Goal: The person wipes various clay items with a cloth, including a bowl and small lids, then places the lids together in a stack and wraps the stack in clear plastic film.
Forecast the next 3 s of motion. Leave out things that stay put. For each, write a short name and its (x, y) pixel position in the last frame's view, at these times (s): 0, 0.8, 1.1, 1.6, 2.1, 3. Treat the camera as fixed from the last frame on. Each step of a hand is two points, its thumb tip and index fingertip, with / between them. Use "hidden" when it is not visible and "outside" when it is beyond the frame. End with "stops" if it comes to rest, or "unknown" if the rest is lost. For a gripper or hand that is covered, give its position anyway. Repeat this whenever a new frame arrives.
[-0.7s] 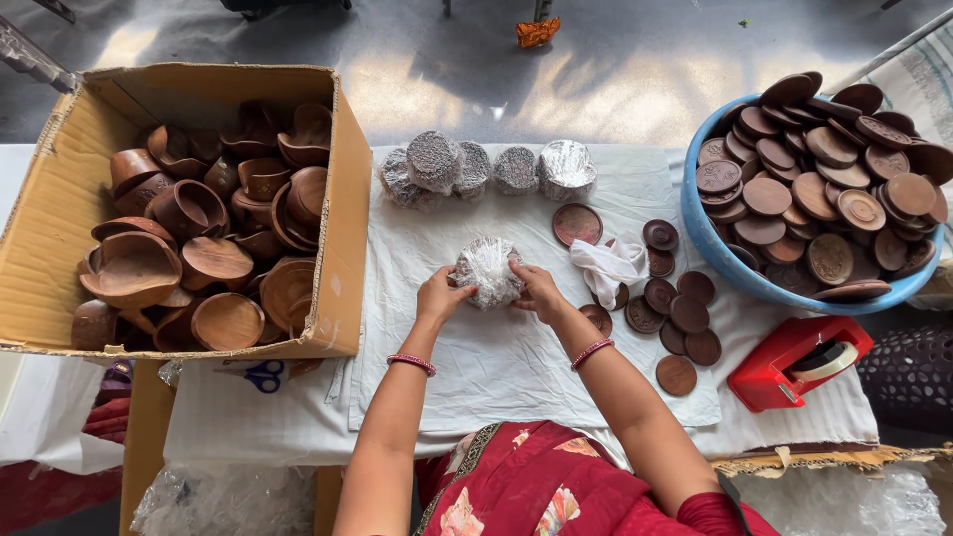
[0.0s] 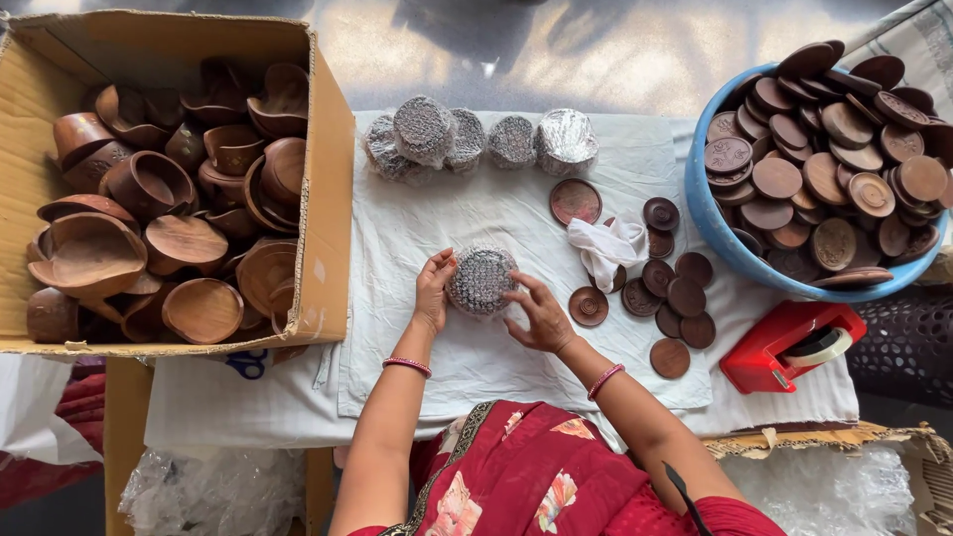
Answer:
plastic-wrapped round bundle: (482, 281) (605, 177) (639, 130) (630, 143) (622, 147) (622, 147)
small brown clay bowl: (185, 244) (185, 244) (185, 244) (185, 244) (185, 244) (184, 190)
left hand: (451, 261)/(451, 251) (504, 256)/(486, 230) (511, 263)/(503, 252) (505, 265)/(499, 261) (497, 261)/(491, 254) (199, 208)/(178, 199)
right hand: (508, 324)/(500, 300) (626, 201)/(621, 199) (656, 143)/(647, 148) (639, 155)/(639, 163) (547, 265)/(553, 262) (474, 273)/(481, 260)

